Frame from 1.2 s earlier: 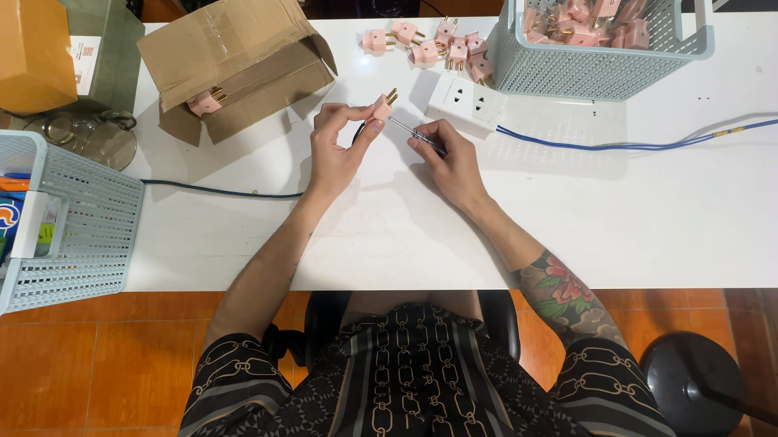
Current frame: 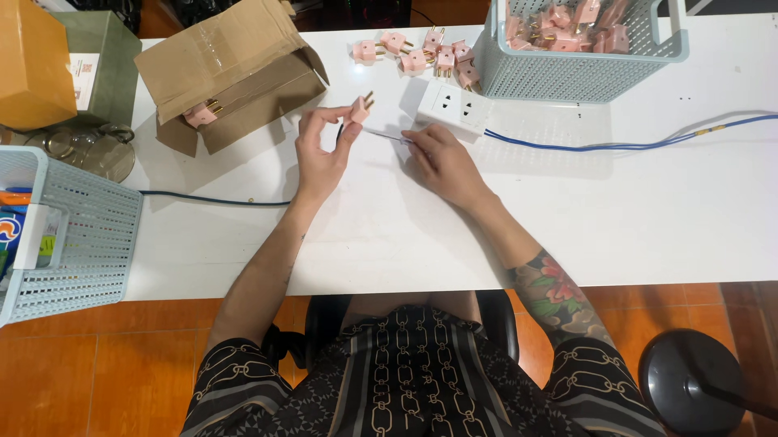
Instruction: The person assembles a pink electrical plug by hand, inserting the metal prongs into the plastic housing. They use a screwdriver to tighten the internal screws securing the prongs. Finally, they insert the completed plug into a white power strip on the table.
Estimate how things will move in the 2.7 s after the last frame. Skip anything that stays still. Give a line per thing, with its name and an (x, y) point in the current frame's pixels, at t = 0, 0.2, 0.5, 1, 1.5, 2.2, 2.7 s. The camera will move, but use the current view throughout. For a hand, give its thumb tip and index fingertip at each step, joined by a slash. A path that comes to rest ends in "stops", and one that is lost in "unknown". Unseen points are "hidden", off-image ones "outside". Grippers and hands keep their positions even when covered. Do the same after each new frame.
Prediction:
pink plug with dark cable: (359, 112) (378, 125) (382, 132) (375, 134) (369, 133) (382, 165) (396, 158)
white power strip: (456, 109) (456, 109) (466, 113) (457, 103) (402, 168) stops
left hand: (357, 126)/(348, 112) (377, 139)/(369, 117) (372, 139)/(373, 129) (366, 141)/(365, 134) (362, 137)/(364, 131) (385, 163)/(396, 160) (399, 171)/(382, 149)
right hand: (411, 145)/(405, 135) (412, 149)/(406, 138) (441, 117)/(447, 94) (447, 127)/(472, 81) (399, 198)/(409, 136) (398, 194)/(403, 135) (400, 192)/(392, 148)

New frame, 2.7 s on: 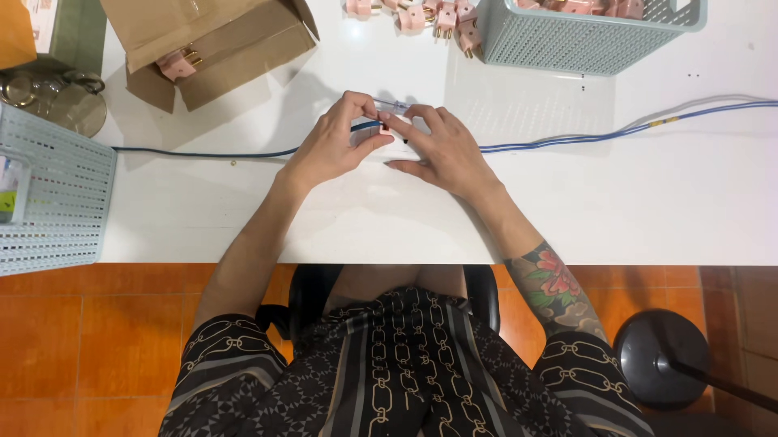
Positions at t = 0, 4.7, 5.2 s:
left hand: (387, 140)/(369, 115) outside outside
right hand: (388, 163)/(381, 115) (394, 159)/(404, 105) (402, 157)/(412, 107)

